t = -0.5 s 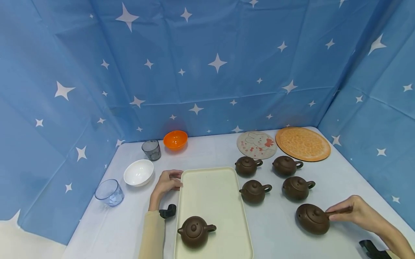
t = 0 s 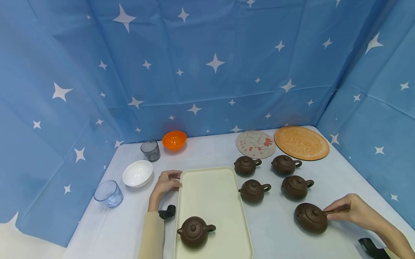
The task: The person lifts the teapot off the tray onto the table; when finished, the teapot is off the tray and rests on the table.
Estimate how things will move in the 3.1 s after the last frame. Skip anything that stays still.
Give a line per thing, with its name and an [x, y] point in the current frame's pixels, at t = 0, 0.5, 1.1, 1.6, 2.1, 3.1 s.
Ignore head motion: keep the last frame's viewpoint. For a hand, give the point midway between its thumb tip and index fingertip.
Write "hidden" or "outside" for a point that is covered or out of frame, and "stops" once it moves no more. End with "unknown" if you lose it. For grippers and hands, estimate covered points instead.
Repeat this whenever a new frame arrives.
round brown clay teapot: [194, 232] [194, 232] [194, 232] [194, 232] [194, 232] [214, 224]
right hand: [329, 216] [310, 198] [247, 206] [214, 228] [208, 231] [230, 218]

